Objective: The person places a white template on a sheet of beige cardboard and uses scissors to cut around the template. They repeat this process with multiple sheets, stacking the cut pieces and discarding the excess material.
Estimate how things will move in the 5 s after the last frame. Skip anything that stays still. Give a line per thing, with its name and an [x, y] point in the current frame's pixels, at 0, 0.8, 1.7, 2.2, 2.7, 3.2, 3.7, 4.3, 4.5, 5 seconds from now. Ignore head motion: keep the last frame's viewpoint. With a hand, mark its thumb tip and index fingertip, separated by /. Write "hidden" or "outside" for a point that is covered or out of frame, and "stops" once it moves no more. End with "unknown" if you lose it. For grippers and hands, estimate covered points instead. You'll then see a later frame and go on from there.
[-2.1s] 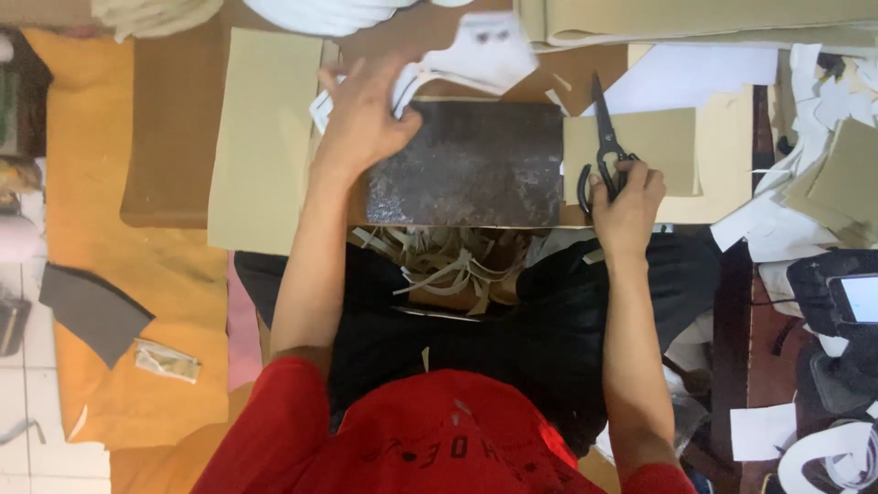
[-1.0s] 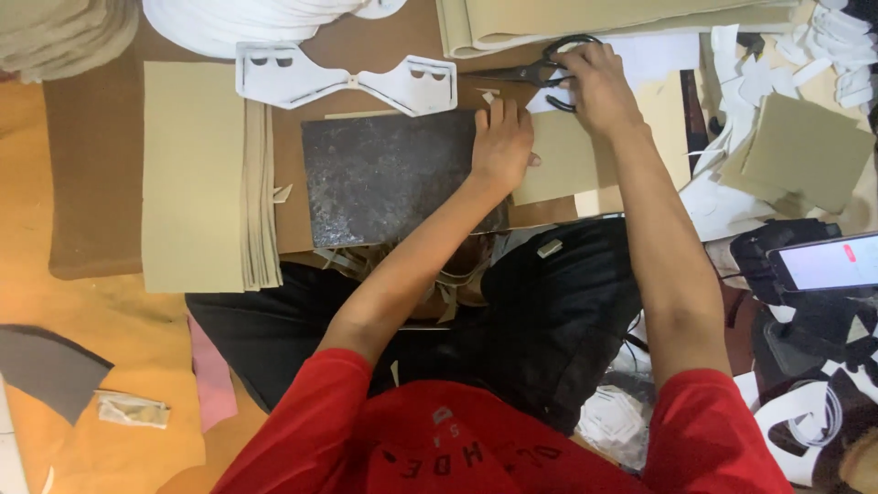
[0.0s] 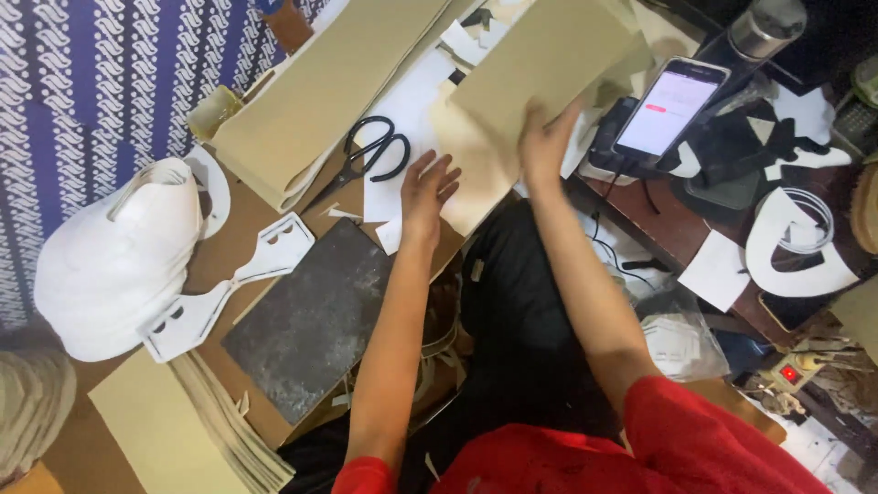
small beige cardboard piece: [542, 66] [577, 50] stops
long beige cardboard strip: [329, 82] [351, 47] [274, 219] [236, 293] [238, 290] [279, 218] [286, 209] [275, 217] [265, 218] [304, 106]
left hand: [446, 161]/[432, 152] [256, 149]/[247, 159] [217, 292]/[154, 327] [294, 252]/[271, 249] [266, 254]/[278, 231] [149, 333]/[146, 324] [250, 272]/[181, 298] [202, 298]/[201, 287] [235, 287]/[238, 271] [195, 240]/[185, 219]
right hand: [537, 98]/[575, 75] [326, 203]/[335, 194] [353, 137]/[372, 115] [298, 272]/[297, 254] [285, 279]/[277, 242] [344, 120]/[350, 113] [349, 168]/[395, 146] [298, 218]/[313, 209] [287, 225]/[289, 195] [386, 28]/[373, 26]

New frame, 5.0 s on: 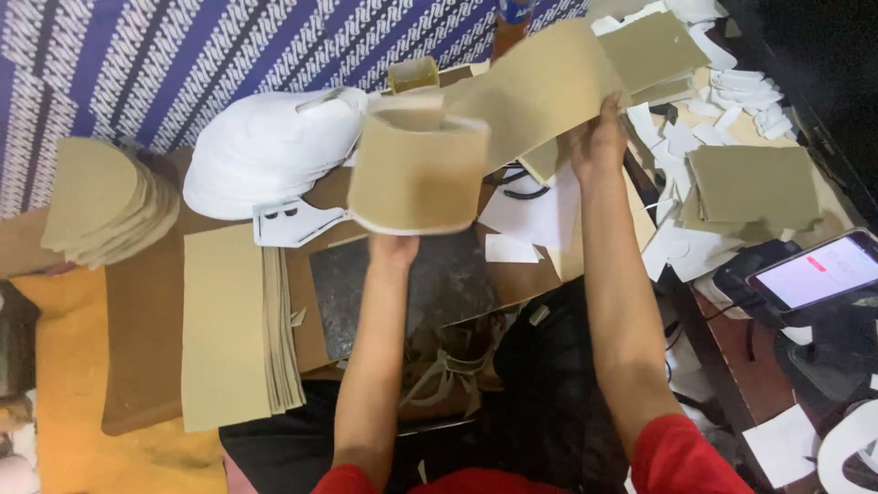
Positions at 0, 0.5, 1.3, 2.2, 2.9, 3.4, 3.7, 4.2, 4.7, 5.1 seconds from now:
long beige cardboard strip: [501, 117] [502, 113] [513, 76] [514, 80] [509, 92] [506, 116] [511, 131] [559, 226] [538, 242] [542, 250]
left hand: [376, 175]/[378, 155] [345, 192]/[328, 175] [334, 206]/[326, 206] [350, 181]/[353, 185] [350, 214]/[350, 214] [342, 200]/[325, 190] [365, 230]/[356, 218] [356, 316]/[346, 312] [352, 312]/[327, 313] [464, 298]/[452, 268]
right hand: [616, 91]/[599, 84] [587, 84]/[614, 54] [429, 199]/[429, 194] [383, 165]/[372, 181] [362, 187]/[370, 200] [383, 220]/[400, 220] [485, 142]/[455, 142] [522, 255]/[550, 243] [522, 256]/[544, 247] [520, 262]/[542, 253]

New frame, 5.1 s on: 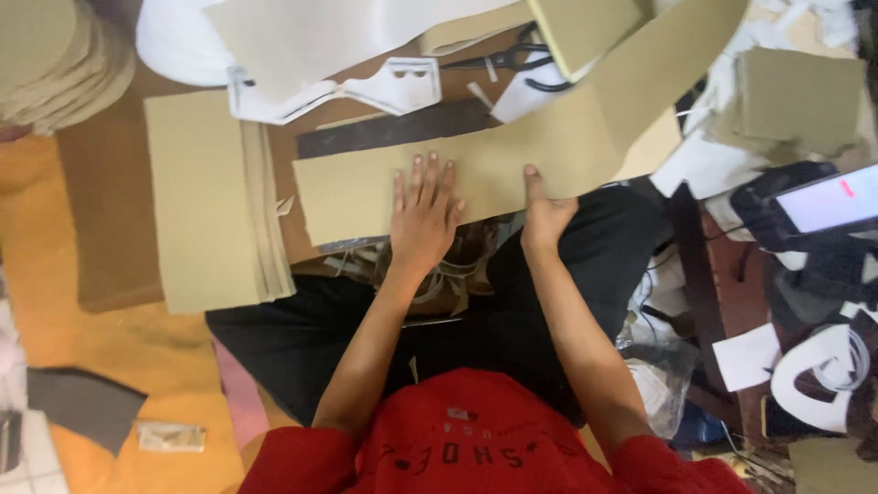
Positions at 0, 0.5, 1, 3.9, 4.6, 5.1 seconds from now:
long beige cardboard strip: [556, 151] [624, 145] [741, 133] [678, 88] outside outside
long beige cardboard strip: [370, 27] [370, 27] [370, 27] [370, 27] outside outside
left hand: [463, 199]/[453, 163] [539, 176]/[526, 133] [550, 177]/[555, 140] [642, 130]/[664, 119] outside outside
right hand: [528, 164]/[554, 156] [575, 135]/[590, 130] [619, 135]/[634, 129] outside [643, 37]/[640, 66] outside

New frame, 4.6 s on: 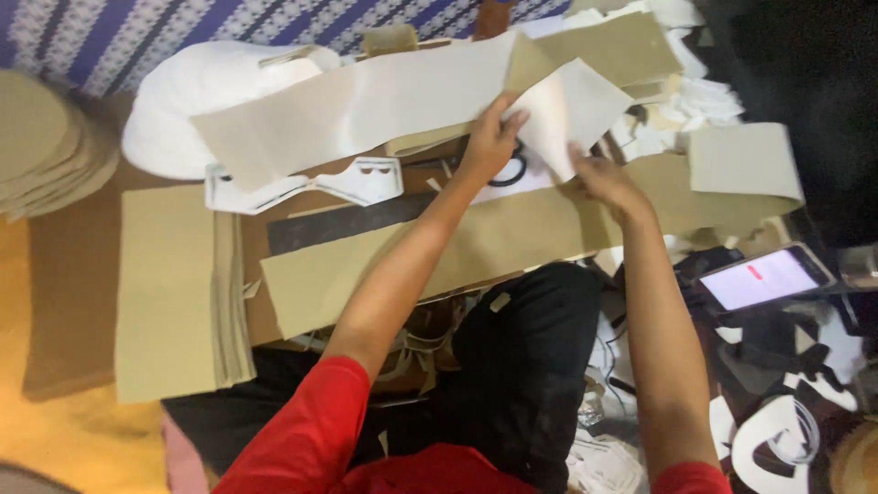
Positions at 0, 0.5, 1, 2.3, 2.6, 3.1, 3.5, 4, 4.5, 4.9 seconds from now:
long beige cardboard strip: [466, 85] [466, 98] [548, 94] [495, 226] [520, 225] [513, 260] [505, 263] [466, 249] [435, 270] [396, 271]
left hand: [527, 115]/[527, 106] [448, 118]/[447, 108] [377, 95]/[408, 82] [368, 189]/[321, 181] [316, 215]/[310, 208] [280, 228]/[292, 233] [324, 311]/[297, 288] [291, 283]/[292, 278] [281, 301]/[277, 294] [272, 301]/[268, 292]
right hand: [574, 150]/[576, 170] [522, 115]/[537, 90] [755, 144]/[730, 133] [593, 204]/[647, 213] [654, 191]/[686, 178] [567, 233]/[583, 207] [600, 232]/[641, 214] [466, 274]/[467, 245] [485, 234]/[533, 214] [417, 262]/[449, 220]

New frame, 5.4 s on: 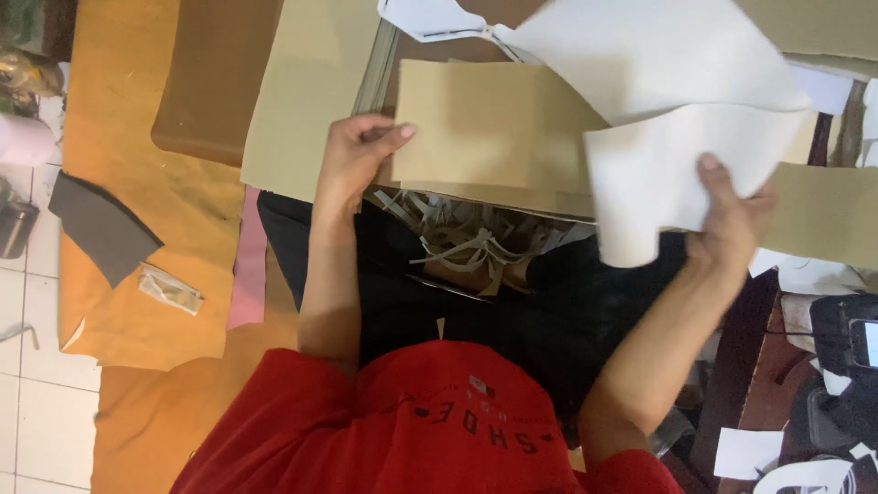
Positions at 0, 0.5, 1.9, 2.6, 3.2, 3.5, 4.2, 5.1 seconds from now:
long beige cardboard strip: [645, 158] [611, 175] [607, 177] [640, 170] [688, 175] [737, 169] [786, 190] [742, 189]
left hand: [413, 133]/[410, 131] [414, 146]/[407, 152] [519, 142]/[514, 101] [578, 168]/[588, 152] [641, 186]/[658, 170] [689, 220]/[698, 209] [780, 209]/[794, 200] [816, 228]/[869, 214]
right hand: [697, 160]/[726, 150] [647, 166]/[668, 162] [646, 176]/[654, 182] [656, 210]/[711, 184] [776, 225]/[829, 201] [710, 207]/[770, 173] outside outside

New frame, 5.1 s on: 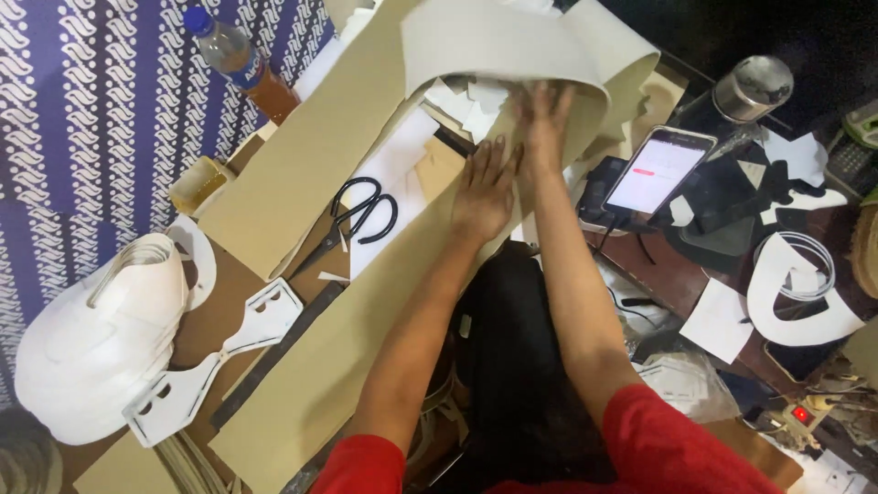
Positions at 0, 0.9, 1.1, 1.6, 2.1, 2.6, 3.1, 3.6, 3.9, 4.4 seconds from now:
white template: [221, 355] [221, 355] [221, 355] [221, 355] [221, 355] [221, 355] [221, 355] [206, 354] [205, 357] [267, 406]
long beige cardboard strip: [446, 226] [409, 282] [382, 320] [353, 330] [344, 337] [344, 350] [345, 343] [355, 324] [355, 323] [366, 322]
left hand: [510, 186]/[516, 147] [420, 332]/[415, 316] [279, 463]/[266, 461] [232, 475]/[216, 477] [215, 488]/[218, 477] [213, 492]/[222, 471] [210, 477]/[227, 479] [213, 490]/[215, 476] stops
right hand: [539, 83]/[573, 82] [385, 225]/[382, 212] [294, 404]/[284, 394] [247, 442]/[225, 415] [230, 450]/[201, 428] [195, 463]/[178, 457] [199, 467]/[187, 460] [203, 386]/[179, 368] [200, 378]/[159, 385] [247, 431]/[241, 430]

